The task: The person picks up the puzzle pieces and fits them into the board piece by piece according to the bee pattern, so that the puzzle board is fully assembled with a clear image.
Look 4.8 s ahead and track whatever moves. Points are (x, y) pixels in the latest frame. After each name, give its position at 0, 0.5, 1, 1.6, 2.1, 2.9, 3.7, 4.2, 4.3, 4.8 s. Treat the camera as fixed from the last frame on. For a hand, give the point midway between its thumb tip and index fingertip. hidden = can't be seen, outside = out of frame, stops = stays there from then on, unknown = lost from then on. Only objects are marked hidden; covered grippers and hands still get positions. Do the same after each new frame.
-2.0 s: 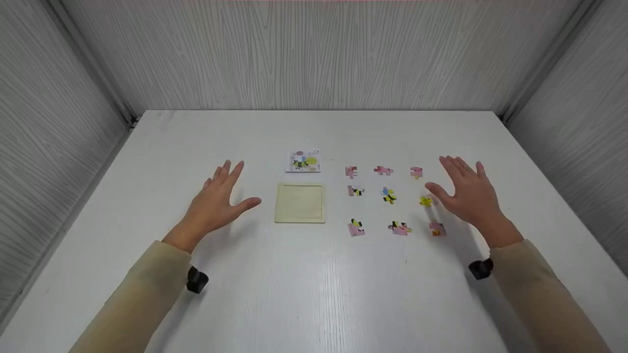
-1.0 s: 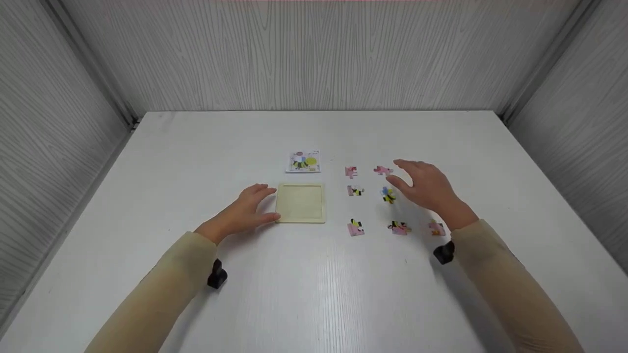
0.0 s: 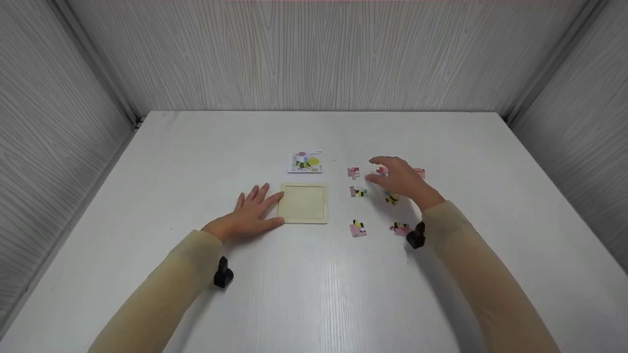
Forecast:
pink corner puzzle piece with red patch: (353, 172) (353, 172) (353, 172) (353, 172) (353, 172) (343, 174) (324, 177) (312, 179) (310, 180) (299, 185)
right hand: (364, 165) (357, 164) (357, 165) (352, 168) (353, 167) (342, 169) (324, 172) (313, 175) (310, 176) (299, 181)

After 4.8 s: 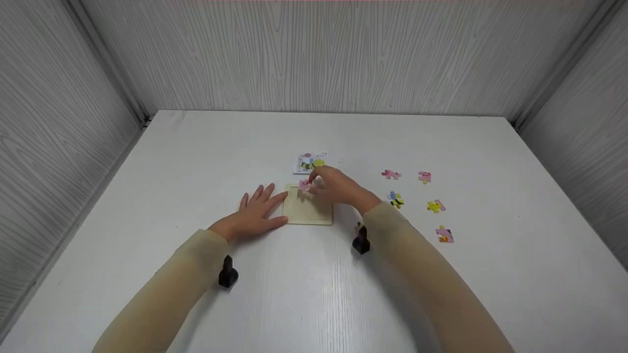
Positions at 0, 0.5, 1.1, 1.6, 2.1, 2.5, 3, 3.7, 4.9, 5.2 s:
right hand: (305, 182) (297, 186) (295, 189) (295, 189) (295, 187) (302, 183) (317, 180) (334, 177) (378, 165) (385, 163)

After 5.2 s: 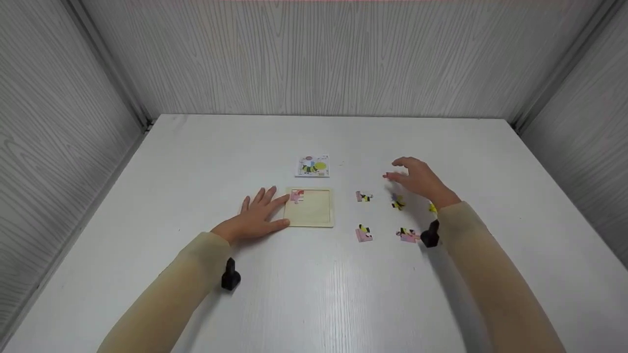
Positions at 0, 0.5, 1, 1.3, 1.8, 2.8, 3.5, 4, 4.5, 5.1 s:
pink edge puzzle piece with side tabs: (391, 176) (391, 176) (391, 177) (391, 177) (392, 177) (365, 180) (345, 182) (331, 185) (319, 187) (310, 193)
right hand: (385, 166) (390, 169) (391, 172) (391, 174) (392, 174) (365, 178) (345, 181) (331, 182) (321, 186) (310, 190)

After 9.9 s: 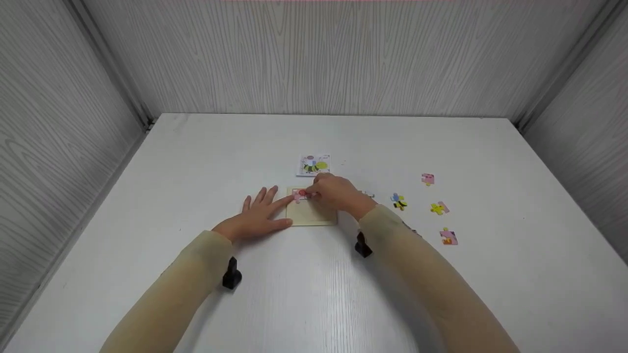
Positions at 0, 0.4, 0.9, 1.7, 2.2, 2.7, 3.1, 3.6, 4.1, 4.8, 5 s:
right hand: (305, 192) (305, 192) (314, 186) (337, 181) (357, 178) (380, 175) (399, 173) (420, 168) (426, 172) (426, 176) (426, 177)

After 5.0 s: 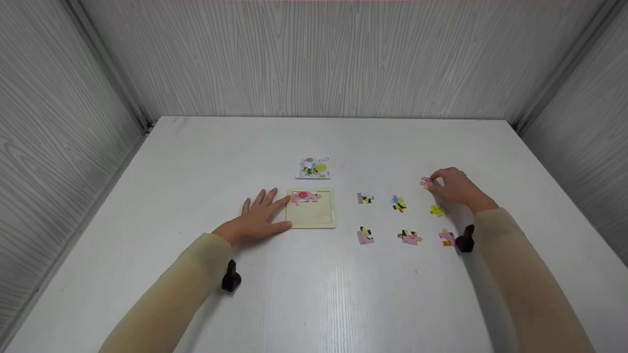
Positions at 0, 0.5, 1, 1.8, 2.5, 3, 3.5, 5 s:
pink corner puzzle piece with yellow tab: (427, 182) (429, 182) (418, 180) (387, 184) (359, 186) (341, 188) (331, 190) (323, 195)
right hand: (426, 179) (429, 178) (416, 175) (386, 180) (358, 182) (339, 186) (330, 186) (323, 193)

